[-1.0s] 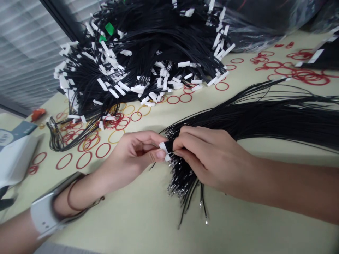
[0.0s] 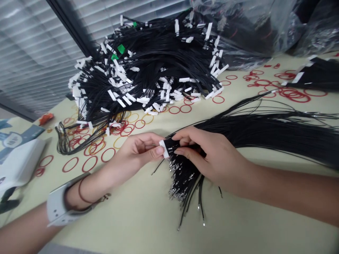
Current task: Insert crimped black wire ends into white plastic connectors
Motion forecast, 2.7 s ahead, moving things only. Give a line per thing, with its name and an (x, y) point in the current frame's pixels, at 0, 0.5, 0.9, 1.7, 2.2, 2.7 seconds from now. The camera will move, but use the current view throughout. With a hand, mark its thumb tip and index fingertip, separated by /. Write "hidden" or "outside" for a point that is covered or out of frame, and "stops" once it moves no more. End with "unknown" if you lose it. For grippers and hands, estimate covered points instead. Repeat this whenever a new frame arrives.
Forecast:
black wire harness with white connectors: (165, 148) (167, 150) (167, 151) (170, 158) (158, 137) (169, 112)
single black crimped wire: (174, 152) (175, 155) (175, 158) (175, 165) hidden hidden
left hand: (167, 149)/(169, 150) (169, 153)/(171, 153) (170, 152)/(172, 152) (174, 160)/(172, 159) (158, 137)/(159, 135) (159, 105)/(167, 103)
right hand: (181, 148)/(174, 143) (182, 151)/(175, 143) (181, 154)/(175, 144) (180, 159)/(175, 159) (181, 160)/(177, 168) (175, 127)/(190, 123)

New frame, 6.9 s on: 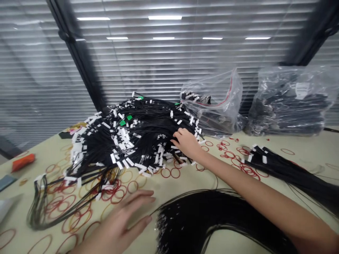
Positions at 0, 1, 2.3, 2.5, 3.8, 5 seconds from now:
black wire harness with white connectors: hidden (136, 207) (148, 207) (150, 207) (149, 211) (161, 228)
black wire harness with white connectors: hidden (175, 152) (202, 162) stops
single black crimped wire: hidden hidden hidden (171, 207) (175, 206) (169, 224)
left hand: (148, 215)/(156, 201) (130, 188)/(141, 171) (152, 210)/(155, 211) (151, 213)/(156, 207) (152, 214)/(155, 215) (165, 232)/(169, 229)
right hand: (172, 138)/(174, 136) (191, 148)/(193, 147) (186, 220)/(180, 227) (177, 208)/(171, 210) (177, 207)/(181, 217) (175, 226)/(173, 227)

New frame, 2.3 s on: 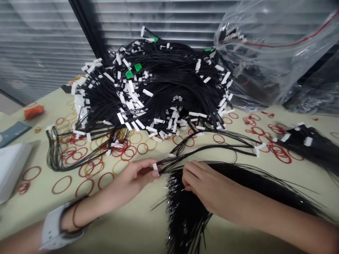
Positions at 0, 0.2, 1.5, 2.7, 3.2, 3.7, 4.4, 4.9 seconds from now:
black wire harness with white connectors: (157, 169) (158, 169) (158, 172) (171, 189) (177, 207) (176, 207) (170, 191) (167, 187)
single black crimped wire: hidden (183, 172) (187, 172) (179, 187) (185, 198) (183, 196) (187, 194) (178, 189)
left hand: (161, 173)/(163, 173) (159, 174)/(165, 169) (161, 176)/(164, 177) (174, 194)/(179, 191) (182, 211)/(187, 209) (181, 212)/(186, 210) (177, 196)/(178, 197) (171, 190)/(175, 190)
right hand: (197, 185)/(190, 190) (189, 174)/(182, 175) (189, 173)/(191, 182) (186, 190)/(182, 190) (192, 196)/(189, 199) (191, 197)/(187, 200) (191, 199)/(189, 199) (187, 195)/(175, 190)

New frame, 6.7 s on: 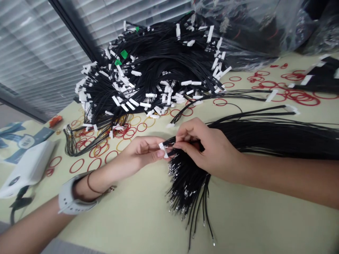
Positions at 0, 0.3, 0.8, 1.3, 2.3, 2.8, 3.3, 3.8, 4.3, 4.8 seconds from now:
single black crimped wire: (173, 146) (173, 148) (171, 149) (171, 152) (173, 145) (173, 149) (173, 150) (172, 150) (171, 154) hidden
left hand: (168, 152)/(176, 151) (168, 153)/(176, 153) (166, 155)/(173, 158) (167, 158)/(175, 162) (165, 151)/(172, 153) (166, 153)/(173, 156) (166, 154)/(174, 156) (167, 154)/(174, 156) (167, 158)/(175, 157) (164, 147)/(168, 149)
right hand: (179, 143)/(180, 140) (179, 145)/(178, 144) (177, 146)/(175, 148) (176, 151)/(176, 157) (179, 143)/(180, 146) (179, 148)/(178, 151) (180, 149)/(179, 155) (180, 150)/(173, 151) (181, 153)/(172, 155) (173, 147)/(179, 149)

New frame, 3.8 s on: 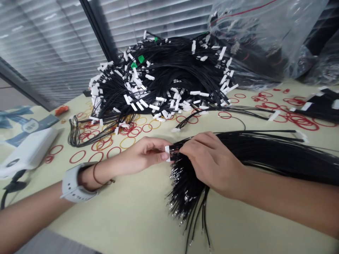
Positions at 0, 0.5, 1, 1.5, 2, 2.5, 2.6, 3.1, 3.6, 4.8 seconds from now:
black wire harness with white connectors: (168, 153) (170, 156) (166, 146) (164, 148) (165, 150) (165, 150) (164, 150) (166, 153) (169, 154) (173, 161)
single black crimped wire: hidden hidden hidden hidden (183, 155) (180, 149) (180, 151) (180, 156) (178, 158) (178, 164)
left hand: (172, 155)/(178, 159) (173, 159)/(180, 159) (171, 148)/(174, 150) (169, 150)/(174, 153) (170, 152)/(176, 155) (168, 152)/(175, 156) (169, 154)/(175, 159) (169, 155)/(178, 159) (171, 157)/(180, 157) (177, 166)/(180, 169)
right hand: (187, 153)/(180, 153) (187, 155)/(179, 156) (181, 148)/(185, 152) (190, 161)/(190, 166) (186, 154)/(186, 158) (184, 150)/(183, 152) (184, 151)/(184, 155) (185, 157)/(184, 160) (183, 158)/(183, 163) (183, 162)/(180, 168)

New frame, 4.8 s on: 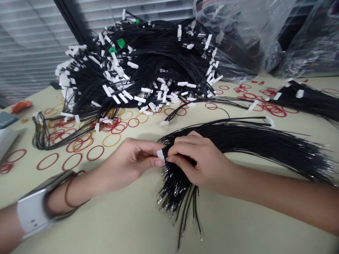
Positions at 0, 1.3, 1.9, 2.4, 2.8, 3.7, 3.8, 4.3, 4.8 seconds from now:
black wire harness with white connectors: (162, 157) (155, 141) (155, 144) (155, 145) (156, 147) (158, 149) stops
single black crimped wire: hidden hidden (176, 149) (172, 143) (171, 144) (171, 148) (171, 148) (171, 149) (170, 153)
left hand: (166, 161)/(170, 163) (158, 144)/(166, 143) (158, 146)/(165, 146) (158, 148)/(164, 147) (160, 151)/(170, 147) (161, 153)/(171, 150) stops
right hand: (173, 156)/(170, 162) (181, 165)/(182, 171) (181, 146)/(180, 154) (176, 144)/(178, 149) (175, 145)/(175, 151) (176, 150)/(177, 156) (176, 149)/(178, 156) (177, 151)/(178, 156) (178, 153)/(178, 158)

